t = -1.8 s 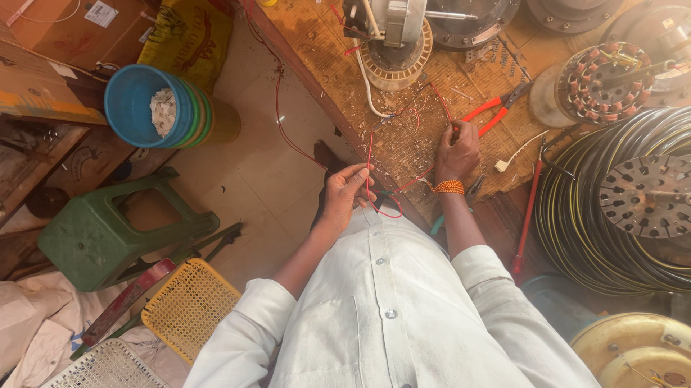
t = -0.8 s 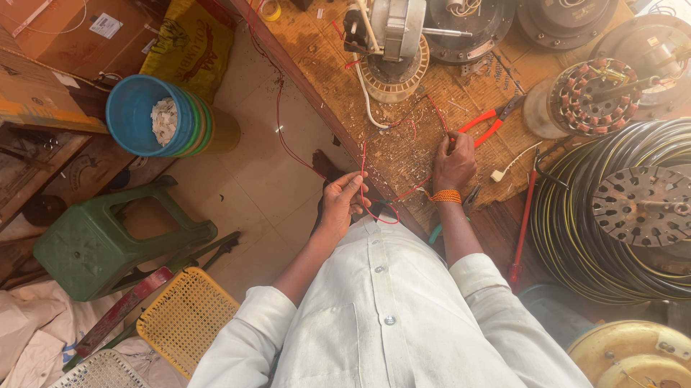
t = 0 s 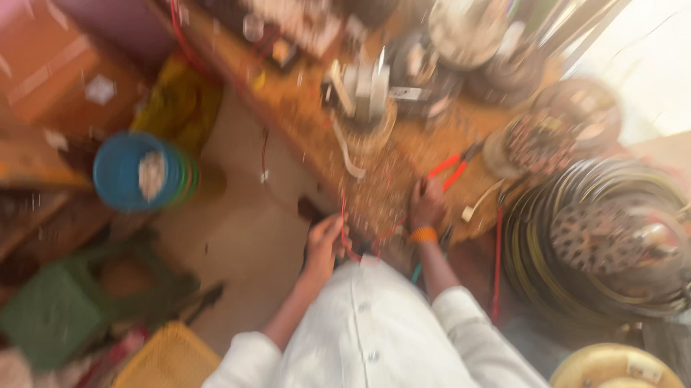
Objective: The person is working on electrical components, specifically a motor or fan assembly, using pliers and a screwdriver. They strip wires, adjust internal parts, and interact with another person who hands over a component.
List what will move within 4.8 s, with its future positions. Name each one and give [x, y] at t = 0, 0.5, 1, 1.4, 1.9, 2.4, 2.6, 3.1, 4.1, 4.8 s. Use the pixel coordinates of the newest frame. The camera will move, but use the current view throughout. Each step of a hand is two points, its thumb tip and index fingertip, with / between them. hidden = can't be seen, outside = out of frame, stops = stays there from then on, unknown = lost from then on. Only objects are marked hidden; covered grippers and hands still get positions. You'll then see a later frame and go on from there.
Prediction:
red test lead wires: [362, 246] [365, 243] [364, 240] [365, 239] [361, 239] [357, 248] [361, 249] [373, 235] stops
left hand: [338, 220]/[345, 216] [338, 215]/[346, 211] [339, 212]/[346, 207] [339, 210]/[345, 206] [336, 208]/[342, 204] [335, 219]/[341, 215] [340, 222]/[347, 219] [366, 220]/[371, 217] [372, 218]/[376, 216] [371, 215]/[375, 213]
right hand: [419, 180]/[423, 182] [420, 170]/[425, 169] [422, 166]/[425, 163] [421, 165]/[425, 163] [418, 167]/[423, 165] [416, 179]/[420, 178] stops

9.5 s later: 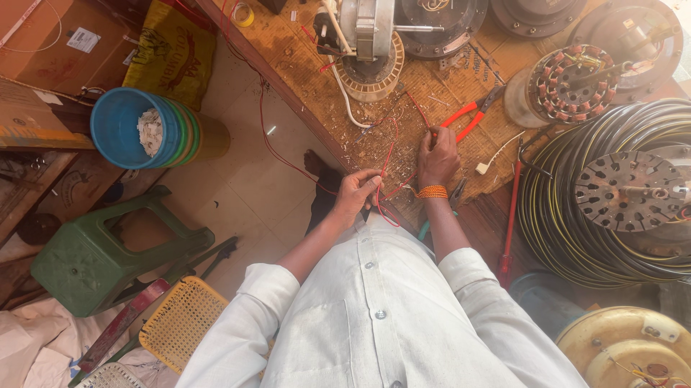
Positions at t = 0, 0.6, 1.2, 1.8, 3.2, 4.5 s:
red test lead wires: [385, 197] [382, 197] [400, 199] [375, 194] [367, 223] hidden
left hand: [379, 179]/[384, 177] [375, 179]/[380, 176] [391, 200]/[395, 196] [363, 188]/[364, 181] outside outside
right hand: [431, 132]/[433, 133] [431, 132]/[435, 131] [456, 153]/[458, 142] [384, 190]/[386, 188] [399, 236]/[397, 245] [354, 197]/[358, 197]

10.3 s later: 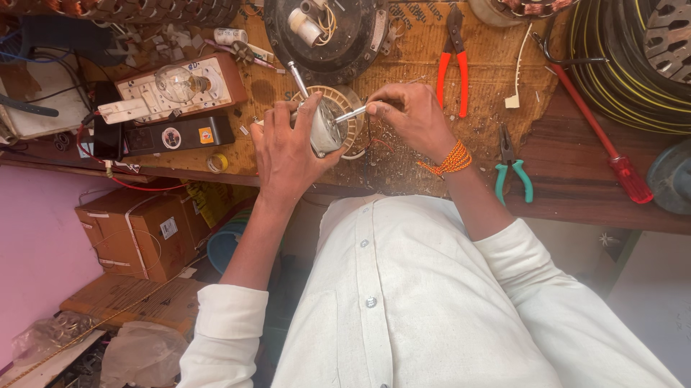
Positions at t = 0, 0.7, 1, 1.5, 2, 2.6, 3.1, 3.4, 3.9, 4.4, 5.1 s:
right hand: [371, 106]/[371, 105] [372, 107]/[371, 107] [372, 107]/[371, 106] [372, 105]/[371, 107] [371, 94]/[378, 113] [372, 104]/[370, 105] [372, 100]/[371, 105] [371, 97]/[371, 110] [369, 95]/[376, 115] [368, 96]/[379, 118] [369, 96]/[381, 116]

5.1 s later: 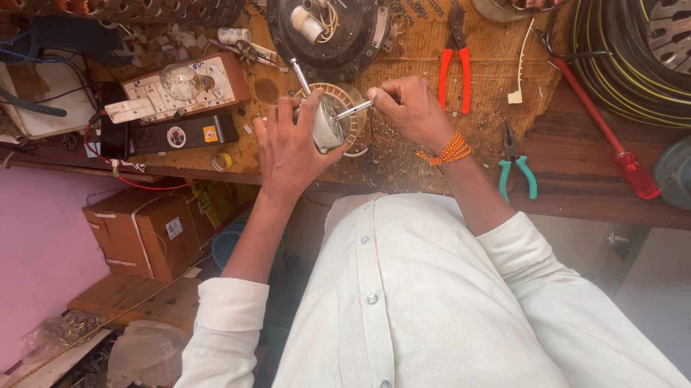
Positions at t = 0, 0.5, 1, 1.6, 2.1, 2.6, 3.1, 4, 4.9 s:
small silver fan motor with shaft: [322, 122] [321, 120] [322, 122] [318, 122] [305, 125] [315, 133] [319, 133] stops
left hand: [341, 149]/[316, 92] [341, 149]/[317, 91] [339, 148]/[317, 89] [340, 150]/[316, 90] [279, 77]/[271, 66] [308, 68]/[272, 46] [307, 77]/[287, 58] [306, 74]/[288, 58] [306, 71]/[291, 61]

